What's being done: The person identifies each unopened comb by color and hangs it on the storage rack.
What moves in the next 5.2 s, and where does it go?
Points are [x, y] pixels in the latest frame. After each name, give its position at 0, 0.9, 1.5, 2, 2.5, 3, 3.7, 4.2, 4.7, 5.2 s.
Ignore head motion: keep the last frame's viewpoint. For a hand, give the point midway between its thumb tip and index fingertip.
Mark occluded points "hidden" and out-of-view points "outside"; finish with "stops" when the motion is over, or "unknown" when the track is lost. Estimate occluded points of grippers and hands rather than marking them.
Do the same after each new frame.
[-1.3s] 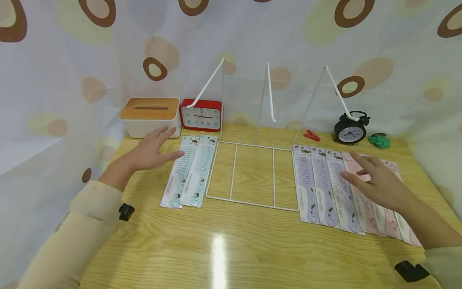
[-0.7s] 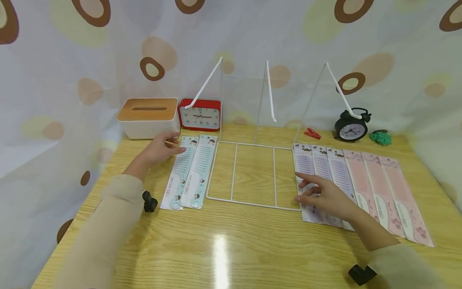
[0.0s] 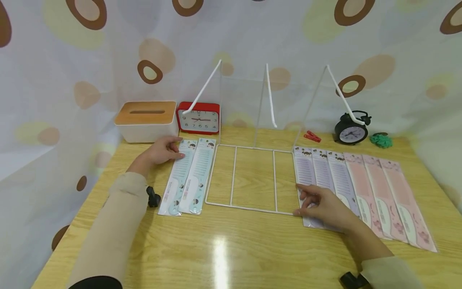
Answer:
light blue packaged comb: [178, 177] [173, 192] [166, 199] [193, 159] [196, 159] [219, 122] [224, 113] stops
light blue packaged comb: [198, 175] [198, 175] [198, 175] [198, 175] [198, 175] [198, 175] [198, 175] [198, 175] [196, 177] [191, 205]
left hand: [191, 146] [183, 161] [175, 157] [181, 126] [192, 121] [210, 100] [214, 99] [202, 133] [208, 146] [200, 163]

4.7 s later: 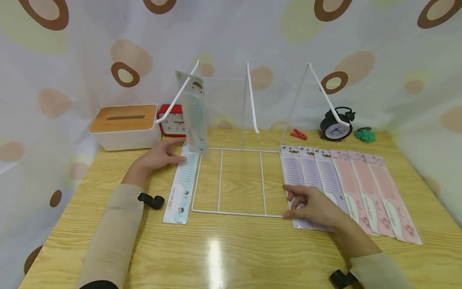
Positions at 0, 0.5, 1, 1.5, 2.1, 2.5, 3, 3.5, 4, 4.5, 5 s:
light blue packaged comb: [182, 183] [176, 214] [173, 186] [164, 171] [182, 136] [189, 130] stops
purple packaged comb: [294, 181] [294, 181] [294, 181] [294, 181] [294, 181] [294, 181] [294, 181] [294, 181] [294, 181] [295, 186] [299, 189]
left hand: [194, 149] [184, 168] [173, 151] [164, 121] [181, 115] [187, 123] [188, 126] [187, 163] [201, 200] stops
right hand: [286, 197] [286, 197] [285, 197] [284, 198] [285, 198] [285, 198] [285, 198] [291, 180] [292, 159] [292, 154] [298, 141]

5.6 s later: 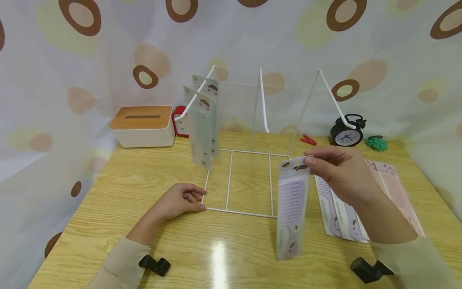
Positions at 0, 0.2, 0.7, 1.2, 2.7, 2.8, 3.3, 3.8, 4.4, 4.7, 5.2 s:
purple packaged comb: [292, 207] [274, 196] [258, 169] [254, 126] [253, 118] stops
purple packaged comb: [326, 195] [326, 195] [326, 195] [326, 195] [326, 195] [326, 195] [325, 193] [325, 194] [320, 197] [309, 196] [276, 180]
right hand: [309, 158] [300, 158] [281, 125] [276, 95] [313, 154] [314, 156] [315, 158] [314, 146] [324, 141] [319, 147] [293, 143]

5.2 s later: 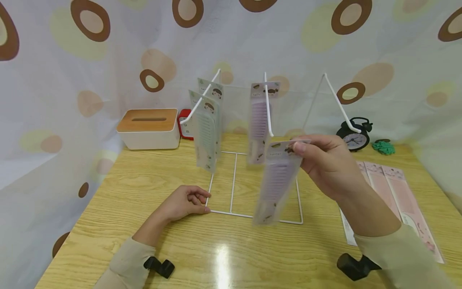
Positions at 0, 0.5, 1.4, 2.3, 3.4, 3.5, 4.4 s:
purple packaged comb: [277, 183] [263, 180] [260, 144] [255, 141] stops
purple packaged comb: [348, 226] [348, 226] [348, 226] [348, 226] [348, 204] [347, 204] [330, 214]
right hand: [297, 146] [278, 133] [285, 117] [312, 149] [329, 163] [328, 161] [332, 158]

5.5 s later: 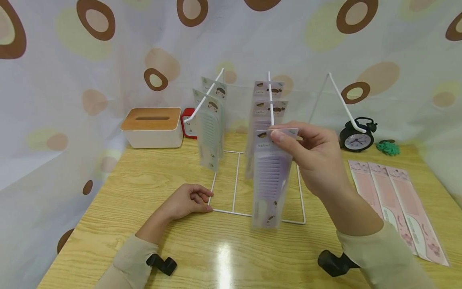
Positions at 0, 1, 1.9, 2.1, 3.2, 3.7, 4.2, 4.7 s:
purple packaged comb: [271, 178] [262, 160] stops
pink packaged comb: [367, 193] [367, 193] [367, 193] [367, 193] [363, 209] [363, 196] [352, 168] [346, 165]
right hand: [276, 135] [294, 146] [340, 156] [350, 156] [343, 160] [367, 145] [384, 142] [376, 125]

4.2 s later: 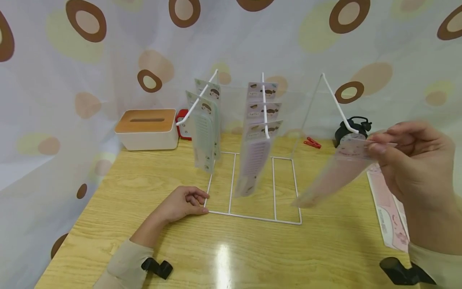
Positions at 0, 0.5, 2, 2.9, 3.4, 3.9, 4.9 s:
pink packaged comb: [337, 173] [337, 167] [310, 121] stops
right hand: [377, 142] [369, 125] [335, 106] [357, 145] [365, 158] [367, 164] [363, 155]

